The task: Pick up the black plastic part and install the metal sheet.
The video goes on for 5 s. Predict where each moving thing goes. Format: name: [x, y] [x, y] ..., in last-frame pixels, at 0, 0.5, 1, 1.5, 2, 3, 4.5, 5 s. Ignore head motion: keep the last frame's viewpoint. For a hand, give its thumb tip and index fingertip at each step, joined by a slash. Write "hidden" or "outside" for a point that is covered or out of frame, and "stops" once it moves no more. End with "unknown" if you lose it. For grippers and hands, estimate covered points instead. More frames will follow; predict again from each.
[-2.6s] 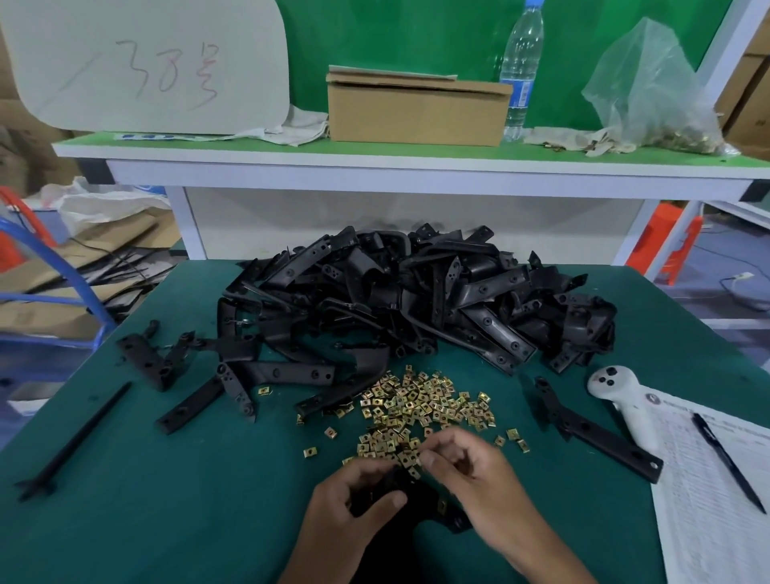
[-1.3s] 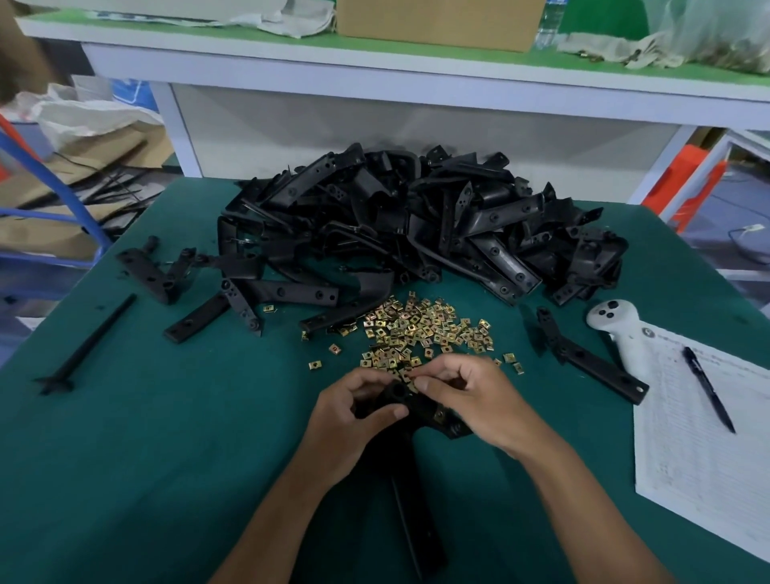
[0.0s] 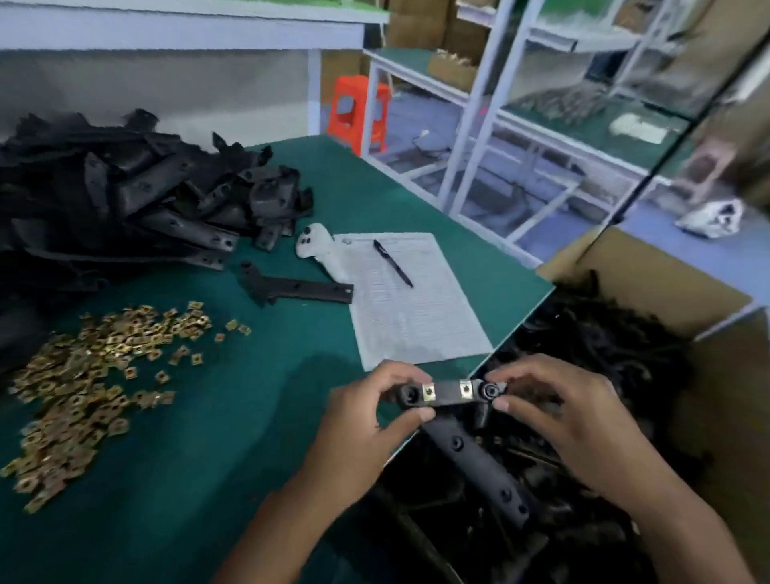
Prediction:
black plastic bracket: [455, 436] [551, 491] hidden hidden hidden hidden hidden hidden
black plastic bracket: outside outside outside outside [21, 366] outside [79, 455] [92, 458]
left hand: [429, 407]/[428, 380] [526, 454]/[519, 399] [28, 396]/[34, 389] outside outside outside [86, 417]/[80, 407] [101, 413]/[86, 405]
right hand: [493, 406]/[487, 386] [581, 443]/[587, 428] [249, 422]/[285, 428] [84, 433]/[89, 411] [103, 400]/[98, 405] [99, 403]/[101, 398] [102, 357]/[86, 354] [101, 355]/[93, 364]

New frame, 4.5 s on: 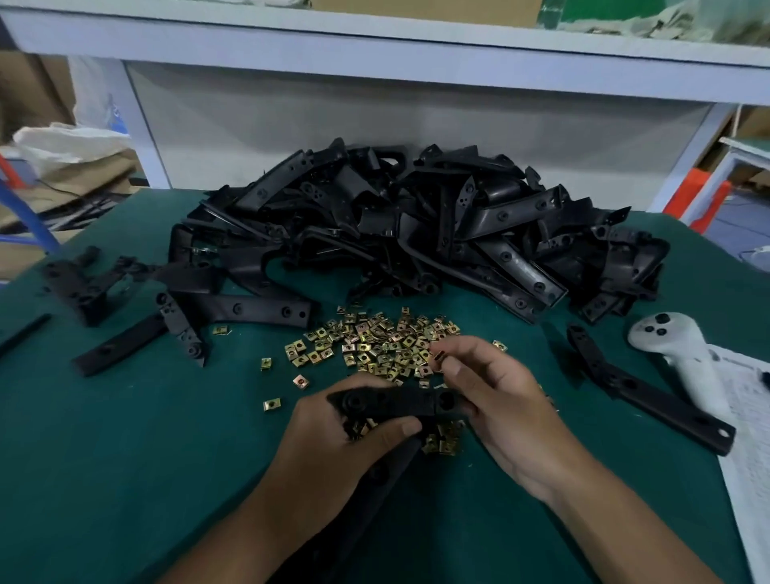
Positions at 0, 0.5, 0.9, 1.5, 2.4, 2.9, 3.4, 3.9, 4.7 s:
black plastic bracket: [387, 455] [394, 466] [381, 479] [377, 472] [385, 474] [389, 482] [407, 493] [402, 490] [396, 487]
small brass metal clip: [438, 359] [440, 368] [437, 377] [429, 399] [434, 404] [441, 415] [471, 444] [467, 436] [467, 442]
small brass metal clip: hidden hidden hidden hidden [465, 359] [458, 366] [437, 380] [425, 402] [428, 409]
left hand: [414, 421]/[406, 404] [424, 424]/[413, 405] [420, 430]/[416, 414] [418, 422]/[407, 406] [422, 420]/[413, 400] [431, 434]/[422, 411] [436, 451]/[422, 440] [434, 446]/[419, 429] [433, 453]/[432, 391]
right hand: [444, 363]/[426, 350] [445, 361]/[435, 366] [441, 378]/[426, 369] [442, 373]/[423, 385] [469, 359]/[446, 332] [460, 372]/[441, 330] [443, 386]/[436, 356] [427, 406]/[427, 390] [426, 413]/[433, 383]

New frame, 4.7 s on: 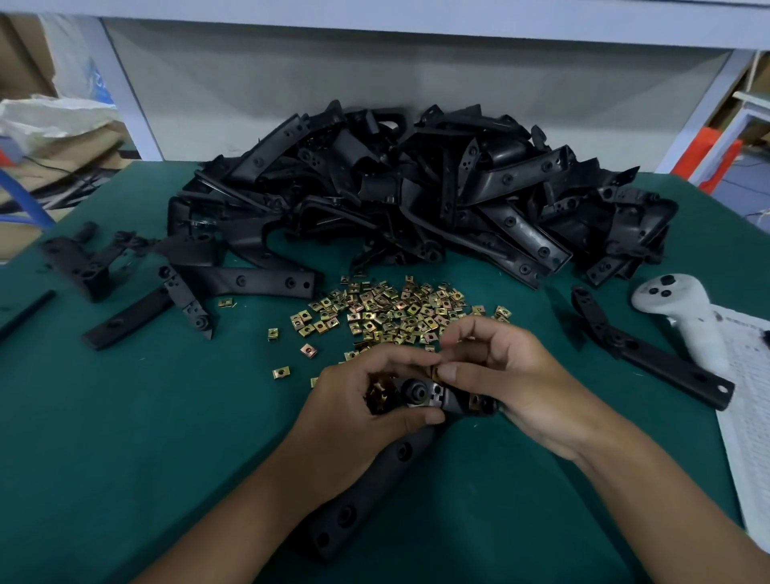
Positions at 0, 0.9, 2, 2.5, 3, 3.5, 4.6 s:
black plastic bracket: [405, 446] [400, 480] [414, 487] [413, 482] [416, 428] [445, 442] hidden
small brass metal clip: [474, 402] [482, 460] [509, 473] [501, 471] [475, 372] [508, 389] hidden
small brass metal clip: [436, 372] [450, 421] [461, 431] [451, 411] [421, 356] [444, 379] hidden
left hand: [441, 413]/[439, 354] [455, 453]/[468, 390] [465, 462]/[446, 414] [464, 459]/[443, 404] [436, 385]/[426, 341] [451, 409]/[446, 360] outside
right hand: [434, 375]/[440, 347] [449, 420]/[470, 375] [450, 435]/[491, 371] [437, 442]/[449, 385] [463, 423]/[451, 357] [497, 426]/[493, 374] unknown

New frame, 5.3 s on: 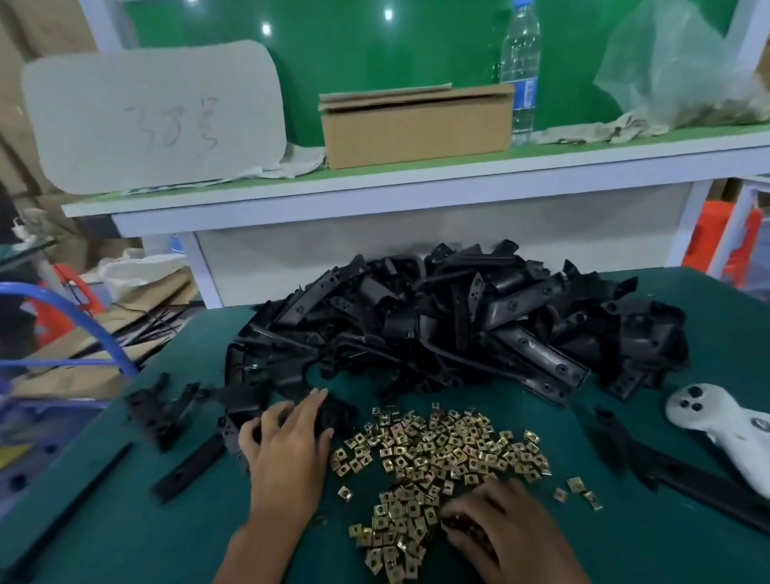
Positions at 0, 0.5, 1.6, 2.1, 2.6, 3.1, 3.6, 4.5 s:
black plastic bracket: [295, 412] [348, 420] [477, 561] outside outside outside outside outside
small brass metal clip: hidden hidden [491, 461] [487, 468] [470, 503] [479, 516] [485, 529] [491, 549]
left hand: [330, 434]/[320, 395] [295, 375]/[278, 392] [463, 557]/[466, 492] [477, 539]/[480, 531] [469, 547]/[474, 548] [475, 564]/[484, 543] [482, 566]/[490, 570] outside/[491, 579]
right hand: [432, 548]/[441, 536] [477, 471]/[465, 481] [488, 455]/[485, 456] [494, 474]/[493, 462] [474, 494]/[472, 496] [479, 507]/[480, 508] [482, 521]/[487, 525] [488, 553]/[494, 546]

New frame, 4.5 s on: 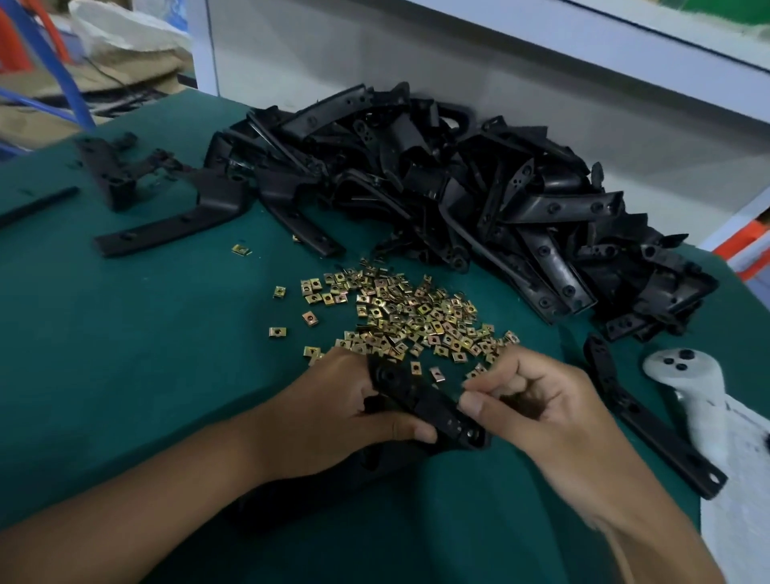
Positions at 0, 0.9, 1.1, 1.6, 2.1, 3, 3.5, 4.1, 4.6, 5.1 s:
black plastic bracket: [375, 458] [387, 443] [384, 446] [379, 437] [371, 401] [425, 470] [419, 484] [412, 474] [413, 452] [409, 421]
small brass metal clip: [463, 403] [462, 362] [460, 366] [448, 379] [425, 338] [481, 425] [500, 447] [495, 437] [483, 397] [471, 357]
small brass metal clip: hidden hidden hidden hidden hidden [484, 343] [470, 388] [457, 390] [443, 380] [424, 345]
left hand: [445, 432]/[454, 427] [440, 407]/[438, 411] [440, 410]/[440, 410] [434, 397]/[451, 380] [409, 358]/[417, 345] [450, 432]/[438, 417] [452, 431]/[446, 430] [451, 425]/[446, 420] [440, 400]/[446, 362] [422, 370]/[429, 343]
right hand: [462, 405]/[465, 403] [473, 366]/[465, 349] [467, 367]/[458, 355] [468, 373]/[448, 379] [420, 398]/[426, 385] [489, 350]/[476, 326] [474, 374]/[465, 374] [452, 379]/[458, 388] [456, 372]/[446, 380] [465, 383]/[472, 349]

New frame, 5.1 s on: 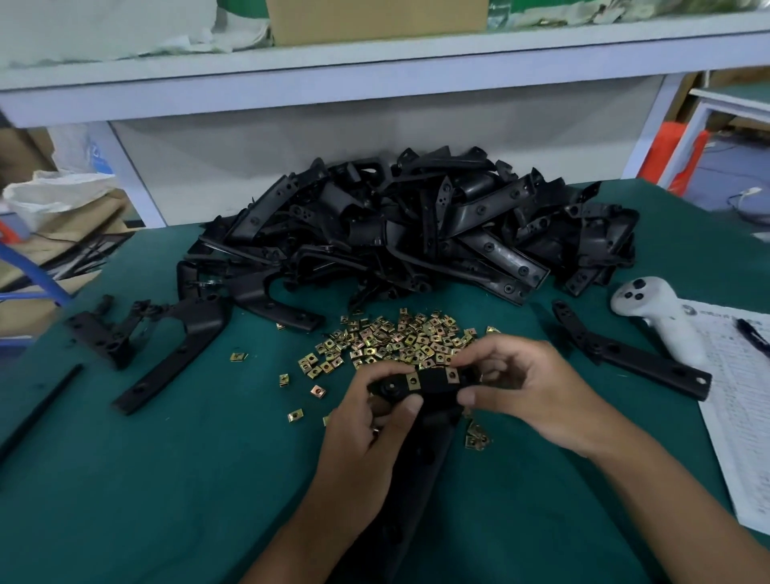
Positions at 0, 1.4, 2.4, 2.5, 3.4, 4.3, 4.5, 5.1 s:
black plastic bracket: [626, 355] [626, 355] [369, 354] [384, 354] [425, 426] [440, 449] [439, 450] [435, 455]
small brass metal clip: hidden hidden hidden hidden [474, 340] [462, 364] [461, 368] [468, 374]
left hand: [418, 402]/[415, 378] [409, 390]/[392, 362] [385, 371]/[392, 366] [367, 361]/[337, 335] [463, 477]/[447, 389] [456, 410]/[463, 383] stops
right hand: [457, 397]/[452, 366] [561, 454]/[596, 435] [436, 415]/[424, 383] [431, 406]/[432, 389] [478, 344]/[459, 326] [464, 362]/[467, 356] [460, 364]/[469, 362] [474, 356]/[474, 369]

